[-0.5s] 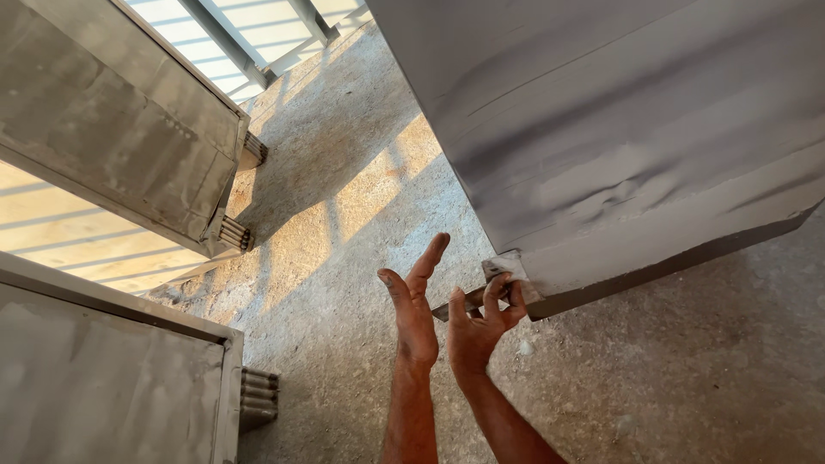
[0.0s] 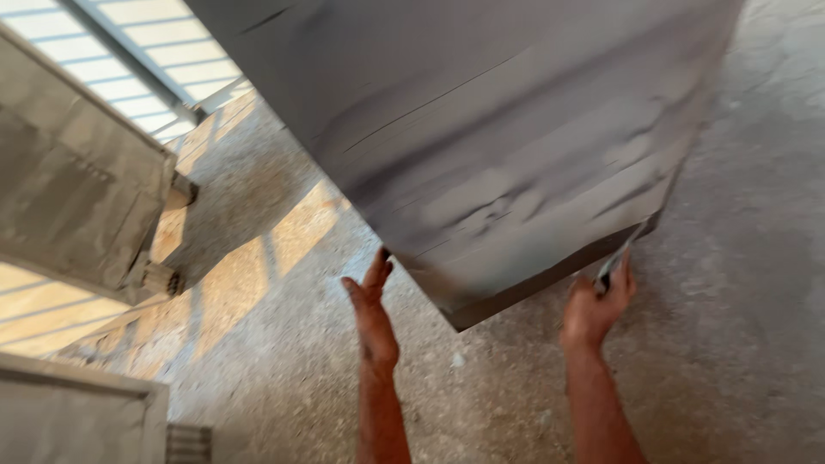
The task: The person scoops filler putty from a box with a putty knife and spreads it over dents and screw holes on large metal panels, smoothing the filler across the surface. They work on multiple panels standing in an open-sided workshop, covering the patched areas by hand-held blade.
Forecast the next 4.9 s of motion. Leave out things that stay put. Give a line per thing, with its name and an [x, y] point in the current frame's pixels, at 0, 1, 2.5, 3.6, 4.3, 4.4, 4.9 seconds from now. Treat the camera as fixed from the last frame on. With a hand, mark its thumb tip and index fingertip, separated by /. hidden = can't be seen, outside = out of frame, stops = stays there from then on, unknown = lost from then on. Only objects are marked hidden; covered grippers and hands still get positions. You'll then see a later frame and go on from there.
metal putty knife: [616, 259] [480, 248] [589, 257] [599, 239] [433, 314] [422, 318] [637, 249]
left hand: [344, 285]/[381, 248] [327, 285]/[381, 252] [384, 291]/[392, 278] [370, 289]/[399, 279] [360, 305]/[409, 291] [355, 312]/[403, 293] [376, 295]/[397, 267]
right hand: [583, 273]/[625, 246] [468, 285]/[475, 252] [566, 274]/[587, 241] [578, 256]/[598, 229] [398, 313]/[437, 288] [390, 322]/[426, 294] [615, 264]/[642, 233]

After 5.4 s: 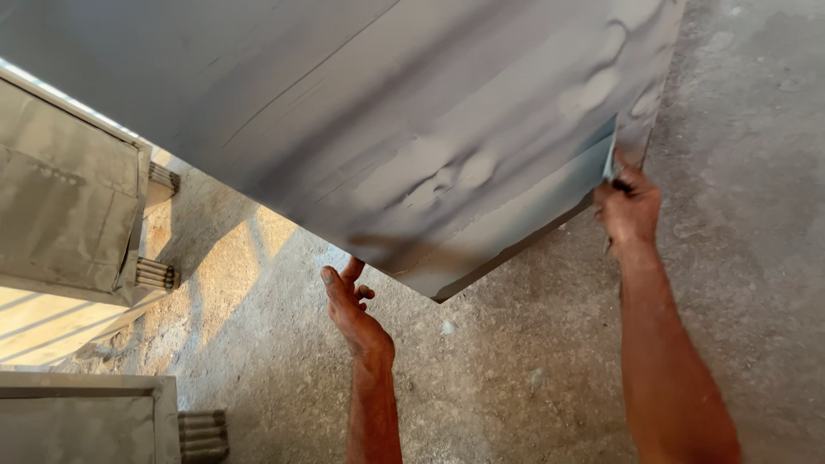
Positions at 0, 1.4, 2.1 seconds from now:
metal putty knife: [614, 168] [638, 215] [557, 225]
left hand: [325, 277]/[352, 254] [356, 307]/[384, 276] [355, 306]/[386, 285]
right hand: [599, 192]/[606, 167] [611, 234]/[649, 204] [526, 245]/[557, 219]

